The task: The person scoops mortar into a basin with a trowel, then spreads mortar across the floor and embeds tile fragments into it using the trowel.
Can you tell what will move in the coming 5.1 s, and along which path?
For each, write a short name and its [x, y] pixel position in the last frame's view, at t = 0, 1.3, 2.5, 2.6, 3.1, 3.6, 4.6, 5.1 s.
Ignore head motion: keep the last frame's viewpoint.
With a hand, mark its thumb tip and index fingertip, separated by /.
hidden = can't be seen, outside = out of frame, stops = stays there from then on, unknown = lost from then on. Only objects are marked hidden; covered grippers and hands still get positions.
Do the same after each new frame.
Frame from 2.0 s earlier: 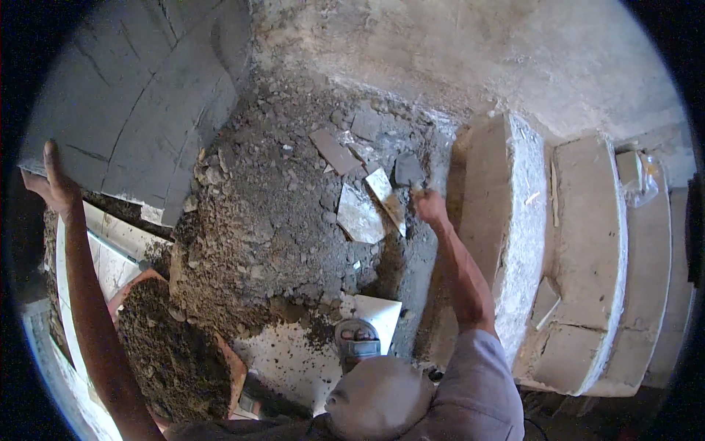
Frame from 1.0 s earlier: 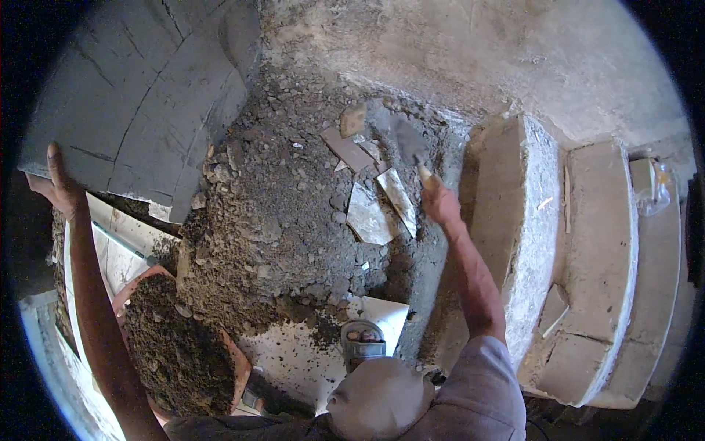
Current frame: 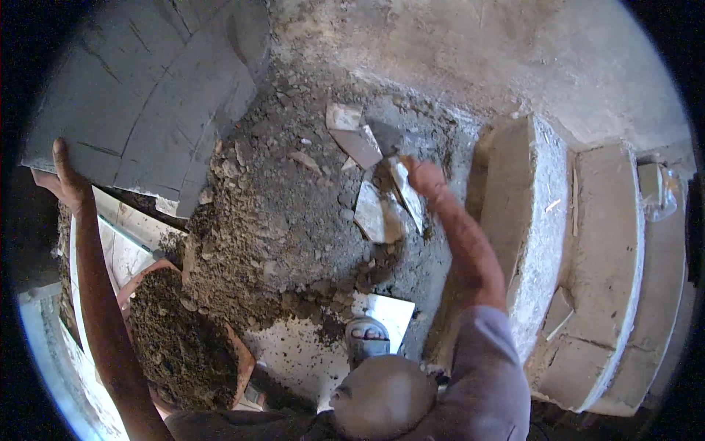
steel trowel with wooden handle: [391, 148] [410, 183] [419, 226] [420, 223] [421, 145] [421, 183] [426, 255] [426, 255]
long white rust-stained tile piece: hidden [372, 164] [340, 204] [340, 204] [340, 204] [340, 204] [394, 153] [467, 191]
broad white five-sided tile fragment: [377, 215] [370, 224] [371, 234] stops
rectangular tile fragment with brown back: [357, 146] [335, 154] [294, 192] stops
right hand: [414, 174]/[412, 162] [429, 187]/[423, 181] [421, 264]/[424, 260] [420, 261]/[425, 256] [414, 223]/[428, 199] [421, 238]/[434, 219] [425, 167]/[425, 163] [542, 235]/[535, 236]

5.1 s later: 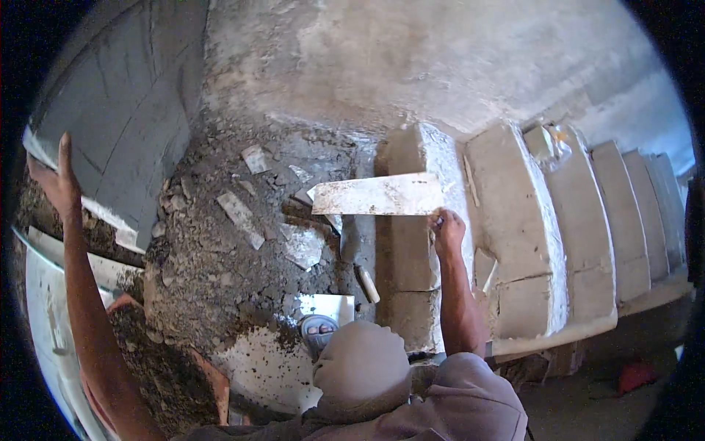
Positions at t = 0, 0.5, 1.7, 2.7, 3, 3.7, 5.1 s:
steel trowel with wooden handle: [355, 256] [355, 256] [352, 203] [375, 237] [377, 245] stops
long white rust-stained tile piece: [378, 195] [449, 170] stops
tapered white tile fragment: [333, 219] [333, 219] [333, 219] [333, 219] [333, 219] [324, 198] [316, 230]
right hand: [445, 208]/[440, 210] [454, 211]/[448, 207] [359, 226]/[364, 218] [377, 256]/[382, 259] [381, 255]/[385, 249] [328, 211]/[329, 208] [323, 234]/[320, 222]

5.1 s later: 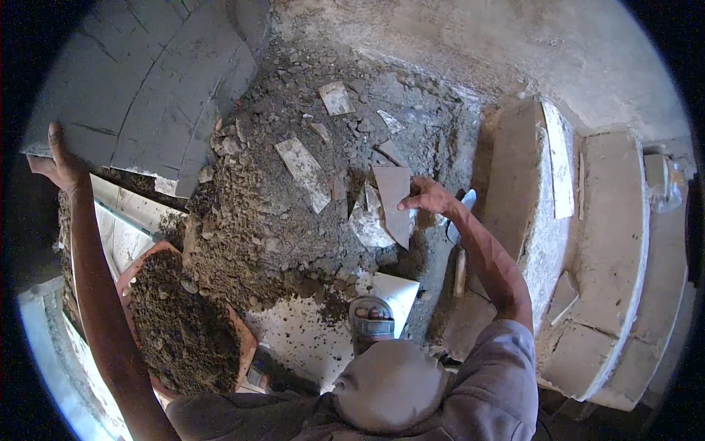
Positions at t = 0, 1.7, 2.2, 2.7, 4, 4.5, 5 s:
tapered white tile fragment: [393, 201] [525, 433] hidden hidden hidden hidden hidden
broad white five-sided tile fragment: [370, 219] [510, 435] hidden hidden hidden hidden hidden
narrow grey tile shard: [391, 152] [391, 152] [391, 152] [391, 152] [408, 173] [491, 401] hidden
grey bucket: hidden [465, 390] [489, 387] stops
right hand: [401, 206]/[401, 188] outside [469, 417]/[478, 409] [455, 323]/[456, 317] [418, 181]/[423, 179] [481, 414]/[488, 410] [538, 391]/[538, 384]

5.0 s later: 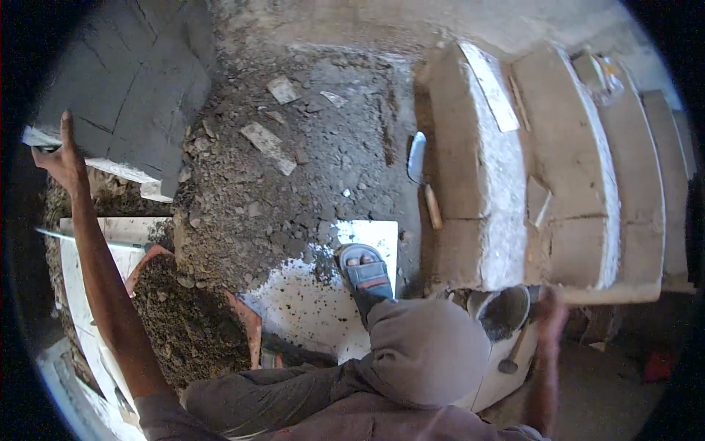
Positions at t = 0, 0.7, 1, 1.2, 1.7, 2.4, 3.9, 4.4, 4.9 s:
steel trowel with wooden handle: [420, 173] [420, 171] [370, 131] [349, 105] [371, 103] [325, 102] [323, 111] [325, 116] [332, 118]
small squarish tile fragment: [283, 89] [283, 89] [283, 89] [283, 89] [283, 89] [283, 89] [287, 115] [314, 122] [314, 122]
small triangular white tile shard: [334, 99] [334, 99] [334, 99] [333, 98] [332, 95] [327, 117] hidden hidden hidden
right hand: [551, 290]/[547, 286] [421, 213]/[426, 207] [398, 161]/[401, 147] [374, 123]/[375, 113] [398, 120]/[394, 109] [346, 120]/[341, 109] [369, 113]/[350, 106] [363, 126]/[355, 121] [345, 117]/[354, 124]

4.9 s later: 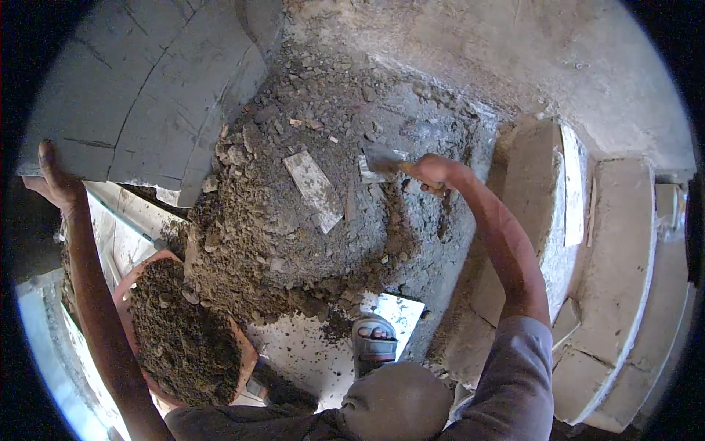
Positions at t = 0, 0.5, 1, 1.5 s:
steel trowel with wooden handle: [394, 164] [387, 169] [392, 152] [390, 105]
right hand: [410, 171]/[418, 182] [406, 193]/[412, 186] [398, 171]/[404, 170] [400, 129]/[409, 132]

